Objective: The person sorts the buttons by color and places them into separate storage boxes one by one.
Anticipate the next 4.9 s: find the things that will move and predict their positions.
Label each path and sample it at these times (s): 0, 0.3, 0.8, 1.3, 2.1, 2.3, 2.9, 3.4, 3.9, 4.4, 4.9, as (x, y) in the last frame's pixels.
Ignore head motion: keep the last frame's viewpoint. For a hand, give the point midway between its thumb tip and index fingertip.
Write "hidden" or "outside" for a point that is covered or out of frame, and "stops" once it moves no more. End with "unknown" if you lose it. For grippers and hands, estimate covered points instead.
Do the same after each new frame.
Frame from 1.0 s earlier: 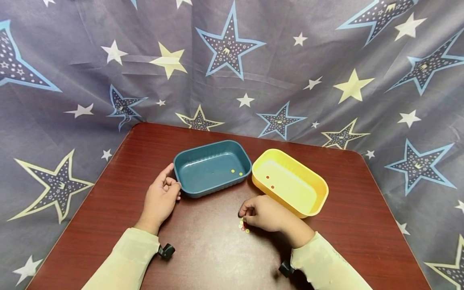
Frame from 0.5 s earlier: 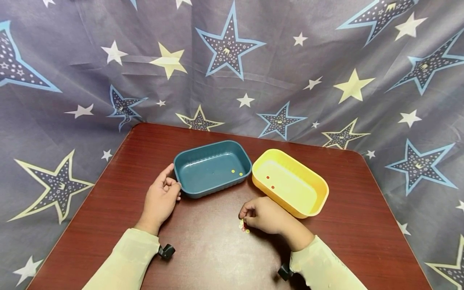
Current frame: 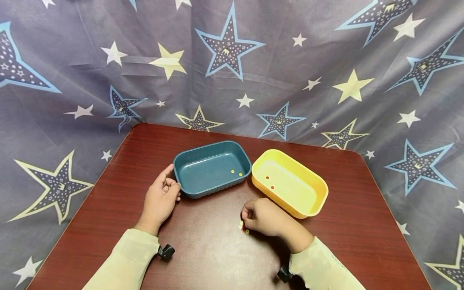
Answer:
small yellow button: hidden hidden (244, 219) (246, 216) (248, 206) (248, 203) (246, 191) (244, 181) (243, 173) (240, 168) (237, 168)
right hand: (242, 219) (242, 219) (241, 216) (242, 214) (244, 205) (244, 202) (242, 190) (240, 179) (240, 171) (236, 167) (233, 167)

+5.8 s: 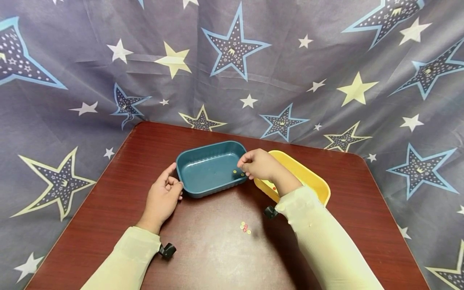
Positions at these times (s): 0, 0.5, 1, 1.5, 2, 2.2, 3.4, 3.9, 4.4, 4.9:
right hand: (236, 167) (235, 167) (235, 170) (240, 176) (247, 191) (248, 197) (246, 227) (247, 230) stops

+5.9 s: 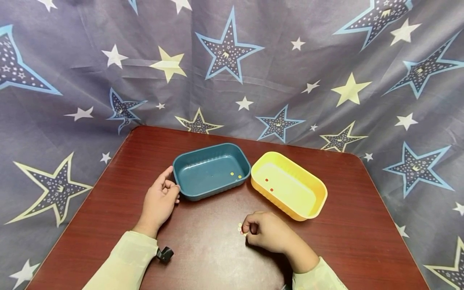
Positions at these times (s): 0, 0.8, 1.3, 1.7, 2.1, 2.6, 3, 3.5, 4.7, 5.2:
small yellow button: (245, 234) (247, 233) (249, 229) (248, 229) (248, 228) (249, 225) (250, 215) (250, 203) (247, 177) (244, 169)
right hand: (243, 233) (247, 233) (244, 229) (244, 228) (244, 226) (245, 223) (246, 214) (247, 202) (243, 175) (240, 168)

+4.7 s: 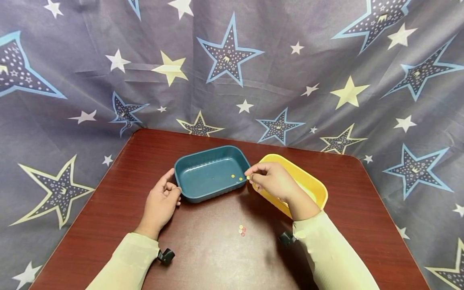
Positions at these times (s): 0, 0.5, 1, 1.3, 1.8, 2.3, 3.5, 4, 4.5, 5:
small yellow button: (248, 178) (245, 171) (244, 164) (243, 163) (239, 171) (234, 179) stops
right hand: (244, 176) (241, 170) (239, 163) (238, 162) (237, 161) (239, 162) (240, 177) (238, 187) (238, 197) (240, 208)

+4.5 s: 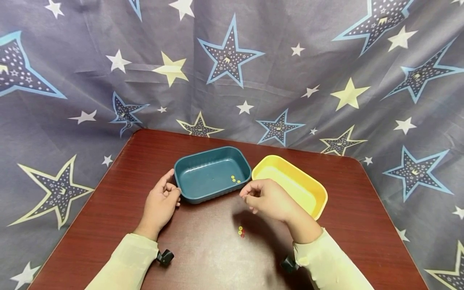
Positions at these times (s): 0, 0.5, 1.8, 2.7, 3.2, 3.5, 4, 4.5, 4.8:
small red button: (244, 231) (244, 231) (244, 231) (244, 232) (243, 232) (245, 231) (245, 226) (248, 220) (250, 216)
right hand: (238, 198) (240, 209) (242, 226) (240, 229) (242, 230) (243, 229) (243, 226) (244, 220) (246, 216)

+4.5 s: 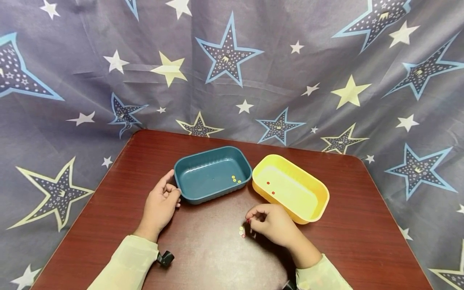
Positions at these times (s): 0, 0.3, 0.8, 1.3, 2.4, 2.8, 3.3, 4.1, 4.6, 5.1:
small red button: (248, 221) (250, 217) (257, 210) (269, 195) (281, 174) (279, 172) (277, 172) (269, 185) stops
right hand: (245, 220) (247, 216) (252, 210) (263, 194) (276, 172) (273, 171) (272, 171) (274, 172) (273, 174) (264, 191)

